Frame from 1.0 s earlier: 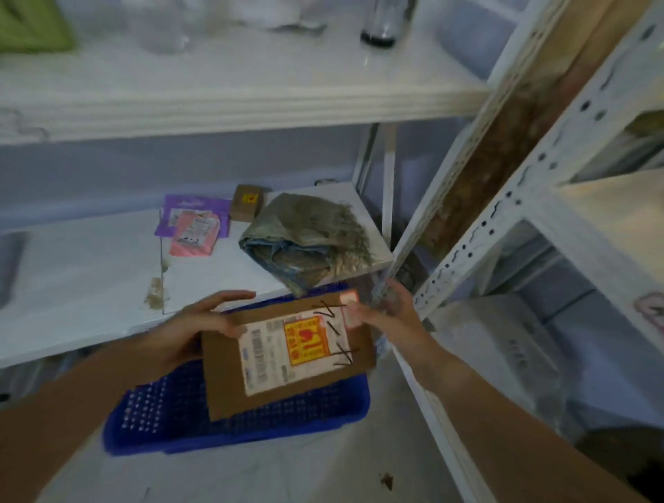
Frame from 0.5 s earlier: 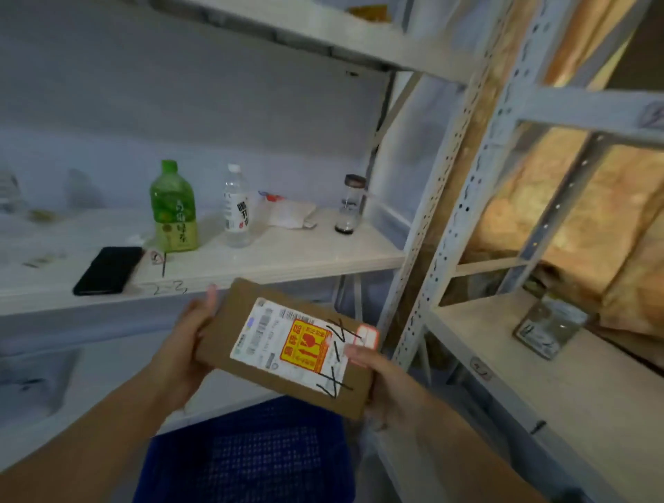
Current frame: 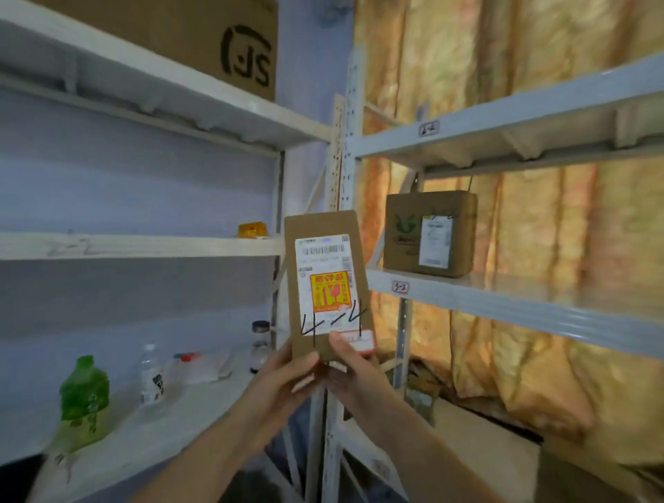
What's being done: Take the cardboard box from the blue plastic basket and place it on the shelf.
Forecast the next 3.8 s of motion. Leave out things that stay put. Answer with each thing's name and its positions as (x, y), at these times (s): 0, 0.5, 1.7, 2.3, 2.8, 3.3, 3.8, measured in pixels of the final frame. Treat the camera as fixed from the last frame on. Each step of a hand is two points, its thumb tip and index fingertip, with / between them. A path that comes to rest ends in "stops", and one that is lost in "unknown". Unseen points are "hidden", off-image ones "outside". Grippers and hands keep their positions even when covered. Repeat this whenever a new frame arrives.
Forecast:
cardboard box marked 4-4 with yellow fragile sticker: (328, 286) (502, 172) hidden hidden outside outside outside
left hand: (322, 364)/(323, 334) (475, 228)/(465, 215) unknown
right hand: (324, 341)/(330, 323) (528, 229)/(509, 209) unknown

